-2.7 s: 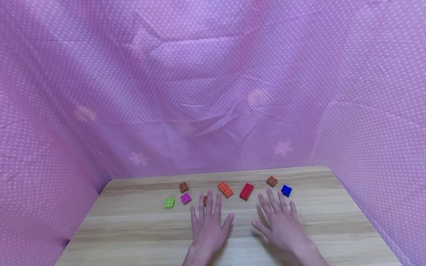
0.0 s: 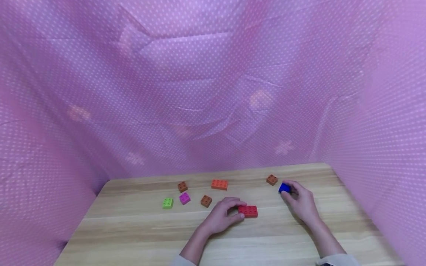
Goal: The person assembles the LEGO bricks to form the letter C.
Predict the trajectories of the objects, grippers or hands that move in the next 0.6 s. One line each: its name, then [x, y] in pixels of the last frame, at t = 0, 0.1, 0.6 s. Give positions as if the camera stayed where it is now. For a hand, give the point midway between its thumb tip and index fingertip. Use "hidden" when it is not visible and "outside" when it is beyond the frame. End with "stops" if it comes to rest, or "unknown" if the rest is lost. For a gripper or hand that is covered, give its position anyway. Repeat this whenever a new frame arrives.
blue 2x2 LEGO brick: hidden [285, 189] [273, 196]

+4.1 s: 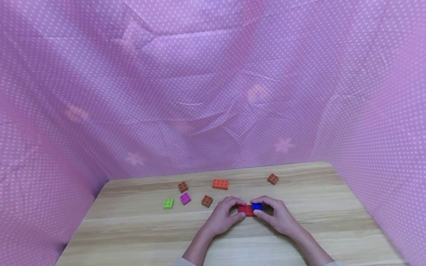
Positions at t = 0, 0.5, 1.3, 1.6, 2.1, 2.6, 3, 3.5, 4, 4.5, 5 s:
brown 2x2 LEGO brick: [207, 201] [207, 199] [206, 197] [211, 199] [235, 203] [238, 208] stops
left hand: [244, 208] [226, 192] [206, 197] [211, 198] [234, 203] [240, 207] [240, 206] [240, 205] [241, 206] [240, 206] [215, 195]

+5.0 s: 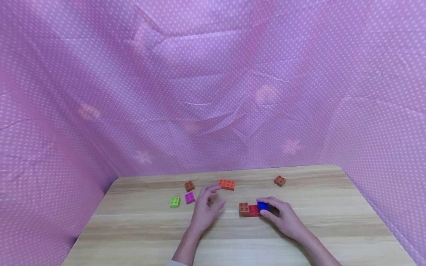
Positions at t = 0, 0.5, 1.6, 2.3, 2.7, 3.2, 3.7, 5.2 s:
magenta 2x2 LEGO brick: [190, 198] [190, 198] [217, 198] [241, 204] stops
left hand: [221, 194] [193, 195] [218, 198] [243, 204] stops

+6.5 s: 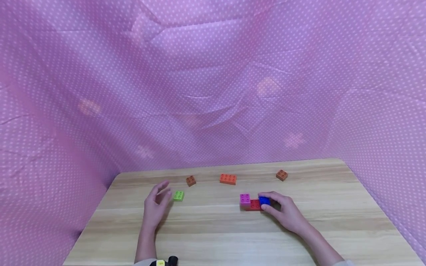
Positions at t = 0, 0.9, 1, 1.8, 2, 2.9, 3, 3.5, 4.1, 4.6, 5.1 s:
lime green 2x2 LEGO brick: [178, 196] [179, 193] [180, 191] [213, 196] [224, 191] [244, 196] [244, 196] [246, 198] [245, 196] stops
left hand: [168, 187] [176, 192] [177, 192] [209, 196] [221, 193] [242, 196] [242, 196] [247, 197] stops

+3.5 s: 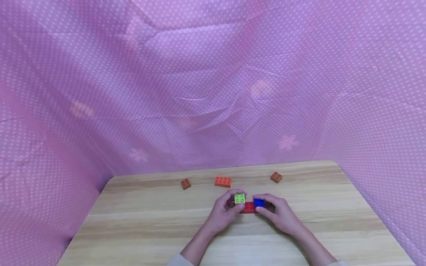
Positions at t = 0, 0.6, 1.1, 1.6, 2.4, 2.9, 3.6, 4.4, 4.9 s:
brown 2x2 LEGO brick: [186, 184] [186, 184] [186, 184] [186, 184] [186, 184] [186, 184] [185, 182] [193, 180] [227, 190]
left hand: [240, 198] [239, 197] [239, 195] [239, 196] [240, 196] [207, 178] [184, 179] [191, 179] [222, 189]

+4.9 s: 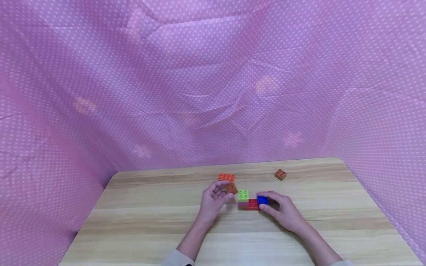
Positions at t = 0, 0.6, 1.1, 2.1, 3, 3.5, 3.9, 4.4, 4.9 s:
brown 2x2 LEGO brick: [232, 188] [241, 191] stops
orange 2x4 LEGO brick: [226, 177] [226, 177] [226, 177] [226, 177] [226, 177] [226, 177] [228, 179] [229, 173] [248, 176]
left hand: [226, 188] [237, 190] [237, 187] [246, 192] [213, 170] [219, 174] [221, 177] [222, 173] [239, 177]

